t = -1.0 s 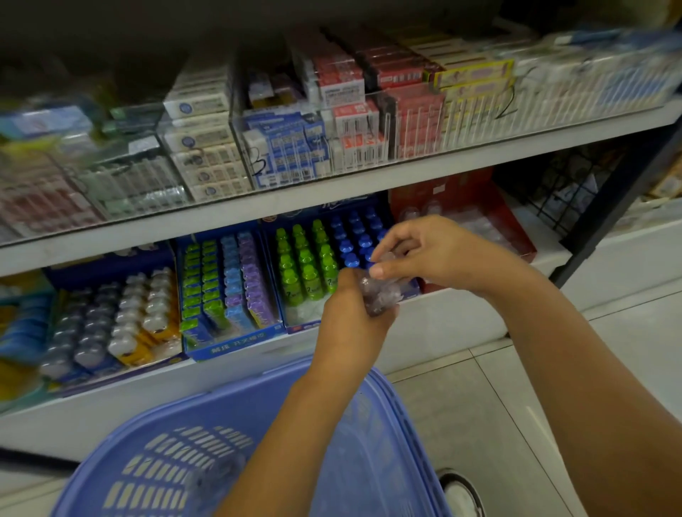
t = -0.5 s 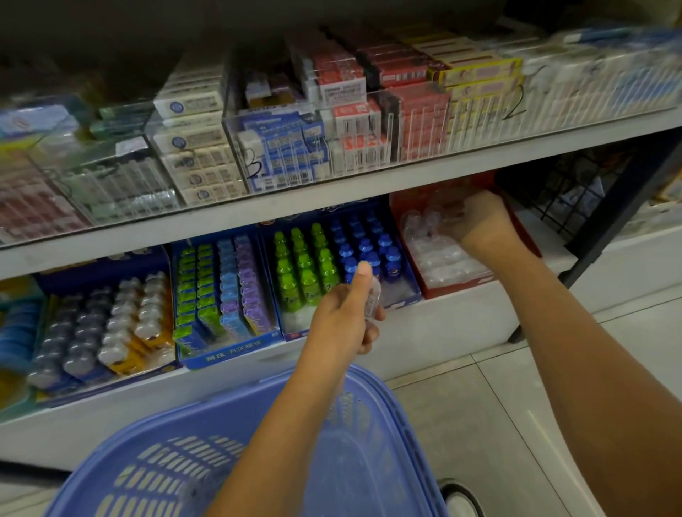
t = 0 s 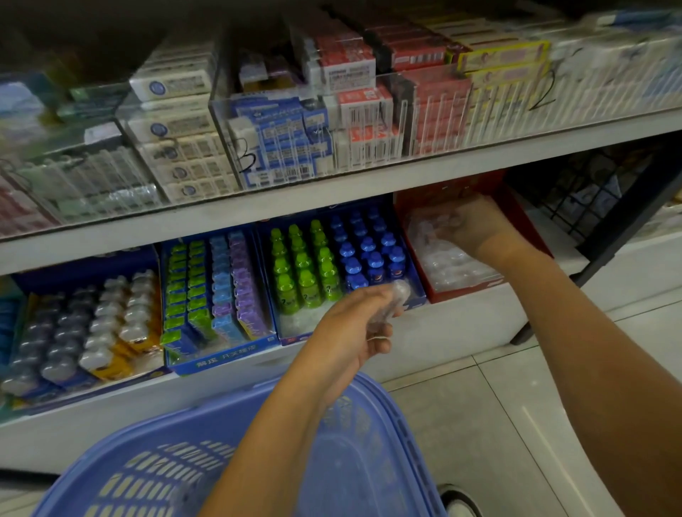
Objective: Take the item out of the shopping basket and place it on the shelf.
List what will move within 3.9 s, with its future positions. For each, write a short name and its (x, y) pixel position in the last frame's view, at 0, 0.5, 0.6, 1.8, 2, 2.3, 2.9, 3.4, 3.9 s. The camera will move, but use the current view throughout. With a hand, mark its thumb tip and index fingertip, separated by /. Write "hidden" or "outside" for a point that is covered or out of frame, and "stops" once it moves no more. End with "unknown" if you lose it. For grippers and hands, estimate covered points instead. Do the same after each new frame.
small clear plastic bottle: (392, 298) (386, 286) (387, 274) (431, 228) (446, 227) stops
small clear plastic bottle: (212, 489) (212, 489) (212, 489) (212, 489) (212, 489) (212, 489) (231, 488) (317, 375) (488, 200)
small clear plastic bottle: (186, 503) (186, 503) (186, 503) (186, 503) (186, 503) (186, 503) (197, 489) (265, 423) (405, 277)
left hand: (394, 292)/(404, 293) (403, 299)/(386, 263) (406, 284)/(387, 252) (391, 365)/(395, 351) (253, 457)/(256, 450) outside (215, 484)/(220, 494) (283, 392)/(285, 403) (413, 272)/(404, 280)
right hand: (430, 228)/(422, 215) (407, 236)/(403, 225) (388, 279)/(383, 253) (403, 251)/(425, 242) (276, 432)/(298, 422) (229, 490)/(221, 472) (231, 481)/(236, 470) (327, 370)/(308, 352) (492, 204)/(496, 190)

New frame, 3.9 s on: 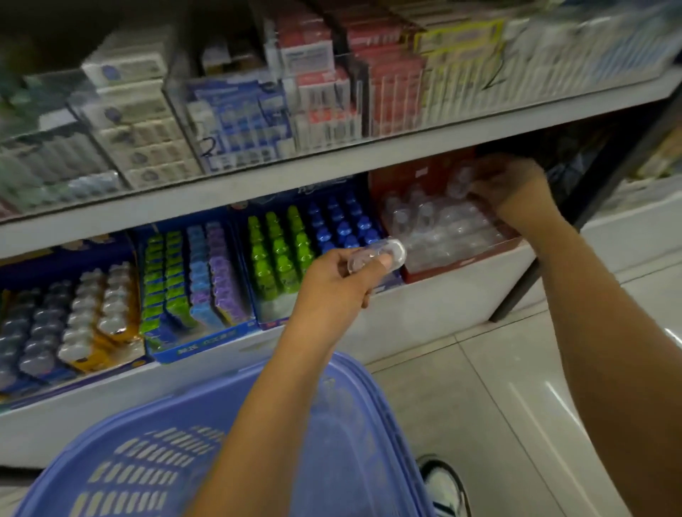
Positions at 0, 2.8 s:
small clear plastic bottle: (377, 257) (446, 206)
left hand: (384, 252)/(377, 260) (430, 269)/(437, 231)
right hand: (465, 185)/(468, 171) (456, 196)/(452, 192)

